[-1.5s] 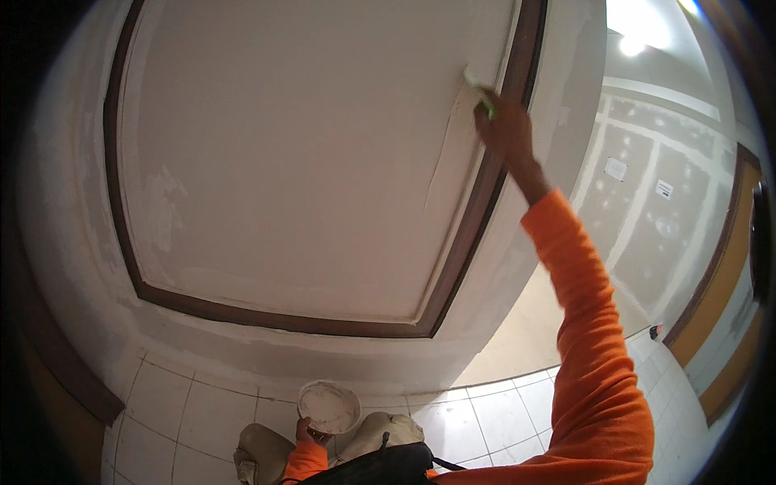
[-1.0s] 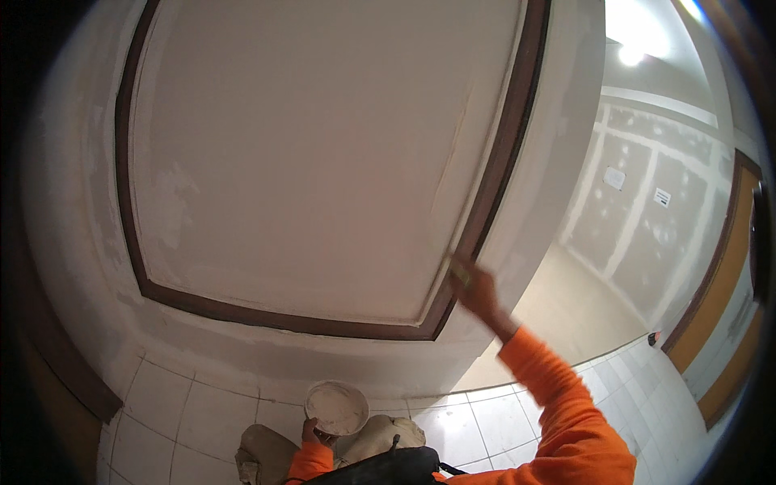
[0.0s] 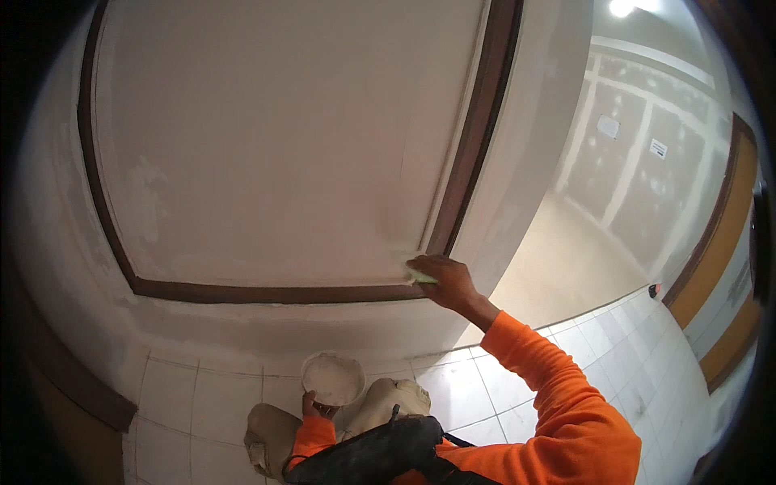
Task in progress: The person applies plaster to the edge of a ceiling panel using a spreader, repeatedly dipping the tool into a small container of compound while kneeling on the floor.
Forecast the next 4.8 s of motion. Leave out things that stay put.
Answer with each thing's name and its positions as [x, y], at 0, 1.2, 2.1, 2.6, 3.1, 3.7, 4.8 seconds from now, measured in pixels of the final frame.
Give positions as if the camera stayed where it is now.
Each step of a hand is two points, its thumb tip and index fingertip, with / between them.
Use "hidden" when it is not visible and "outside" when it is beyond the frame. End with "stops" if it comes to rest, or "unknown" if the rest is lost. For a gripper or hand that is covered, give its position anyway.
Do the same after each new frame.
light green plastic spreader: [417, 272] [447, 129] [434, 165] [482, 73] [442, 126] [456, 171] [454, 120]
right hand: [424, 282]/[413, 255] [454, 161]/[456, 128] [438, 196]/[441, 167] [476, 93]/[471, 64] [451, 155]/[443, 123] [450, 186]/[448, 159] [453, 142]/[454, 112]

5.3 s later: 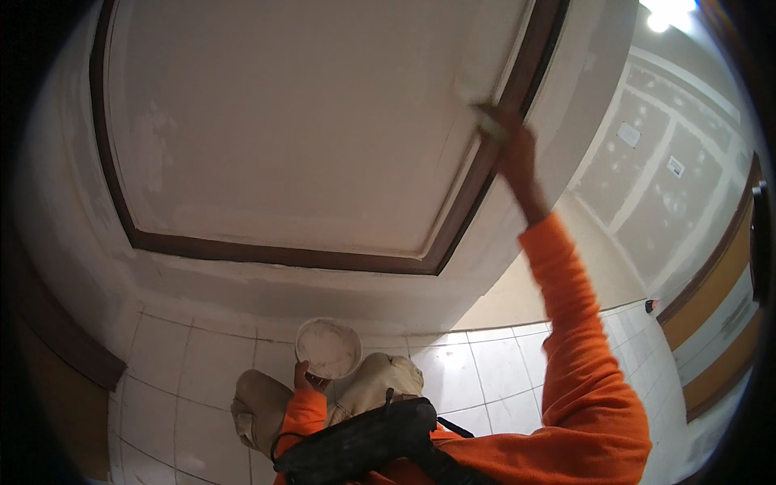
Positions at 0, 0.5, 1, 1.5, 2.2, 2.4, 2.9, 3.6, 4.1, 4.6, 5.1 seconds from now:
light green plastic spreader: [486, 119] [485, 154] [463, 145] [470, 172] [462, 208] [458, 212] [485, 195] [418, 239] [447, 159] [458, 170] [461, 127]
right hand: [480, 129]/[476, 104] [475, 166]/[479, 144] [461, 156]/[453, 131] [468, 193]/[470, 173] [492, 223]/[461, 209] [487, 229]/[460, 212] [495, 209]/[488, 189] [426, 262]/[422, 234] [444, 197]/[449, 160] [462, 199]/[463, 165] [467, 159]/[464, 125]

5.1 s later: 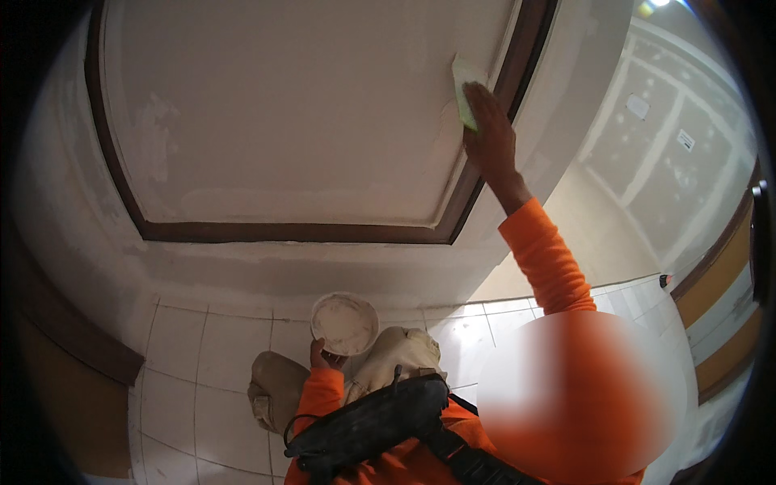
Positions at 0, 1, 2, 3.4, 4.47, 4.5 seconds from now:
light green plastic spreader: [467, 91] [465, 91] [472, 178] [458, 152] [478, 118] [477, 112]
right hand: [475, 124]/[470, 88] [476, 122]/[467, 90] [480, 195]/[461, 171] [458, 175]/[461, 147] [490, 140]/[478, 105] [489, 135]/[476, 100]

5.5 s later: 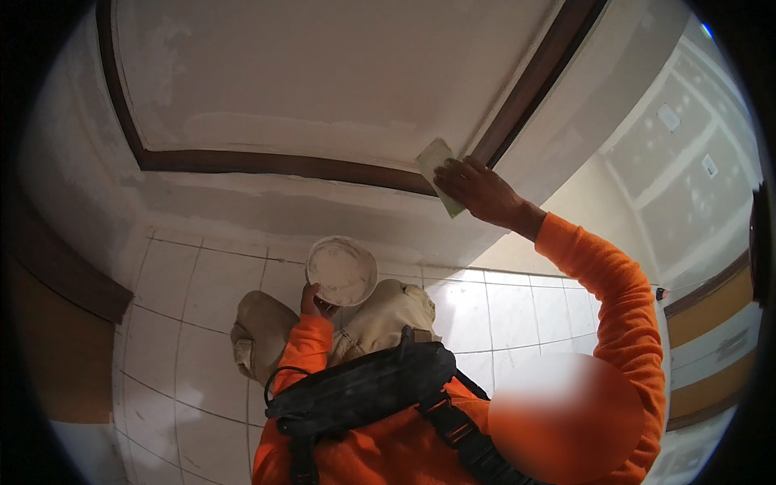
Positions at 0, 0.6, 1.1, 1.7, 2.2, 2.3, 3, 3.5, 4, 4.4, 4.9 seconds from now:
light green plastic spreader: [441, 176] [461, 163] [458, 172] [456, 146] [439, 185] [440, 187] [474, 193] [456, 183] [374, 178] [461, 197] [447, 180]
right hand: [467, 196]/[441, 181] [489, 183]/[464, 175] [474, 201]/[456, 172] [460, 174]/[459, 142] [444, 207]/[441, 182] [443, 206]/[442, 184] [469, 200]/[471, 188] [448, 196]/[458, 179] [380, 189]/[392, 170] [455, 206]/[453, 199] [436, 192]/[445, 179]

